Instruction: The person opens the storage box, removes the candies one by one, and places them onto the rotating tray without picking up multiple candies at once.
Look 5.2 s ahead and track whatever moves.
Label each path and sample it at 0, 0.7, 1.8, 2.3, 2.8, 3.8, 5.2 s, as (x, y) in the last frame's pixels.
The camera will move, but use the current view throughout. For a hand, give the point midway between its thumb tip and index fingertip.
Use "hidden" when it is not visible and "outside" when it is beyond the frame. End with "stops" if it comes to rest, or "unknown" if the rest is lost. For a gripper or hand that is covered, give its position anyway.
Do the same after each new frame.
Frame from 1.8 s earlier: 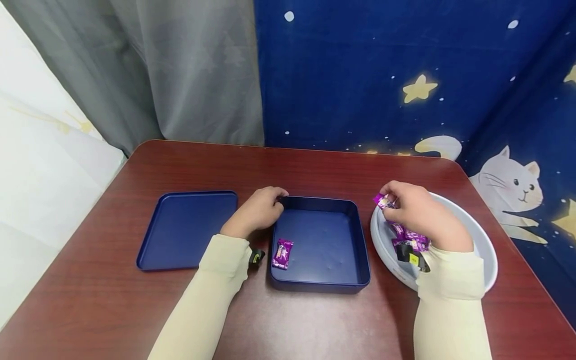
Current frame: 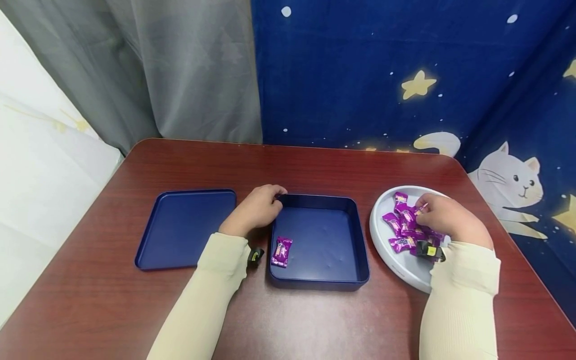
purple wrapped candy: (282, 252) (282, 252) (282, 252) (282, 252) (282, 252) (295, 233) (296, 235)
right hand: (413, 216) (406, 206) (323, 211) (292, 230) (287, 239) (300, 229) (294, 233)

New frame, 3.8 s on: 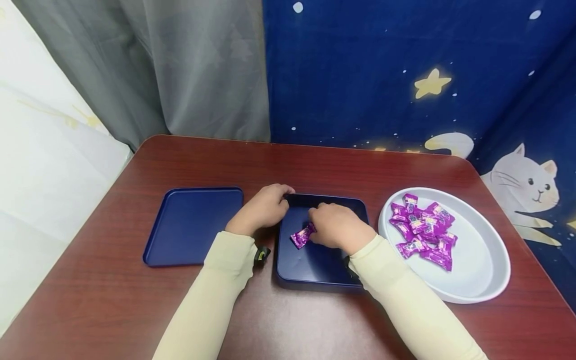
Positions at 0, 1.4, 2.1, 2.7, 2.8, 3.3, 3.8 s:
purple wrapped candy: (302, 236) (303, 238) (341, 213) (412, 205) (414, 204) (421, 215) (420, 216)
right hand: (307, 233) (301, 236) (335, 215) (406, 208) (410, 210) (416, 220) (416, 219)

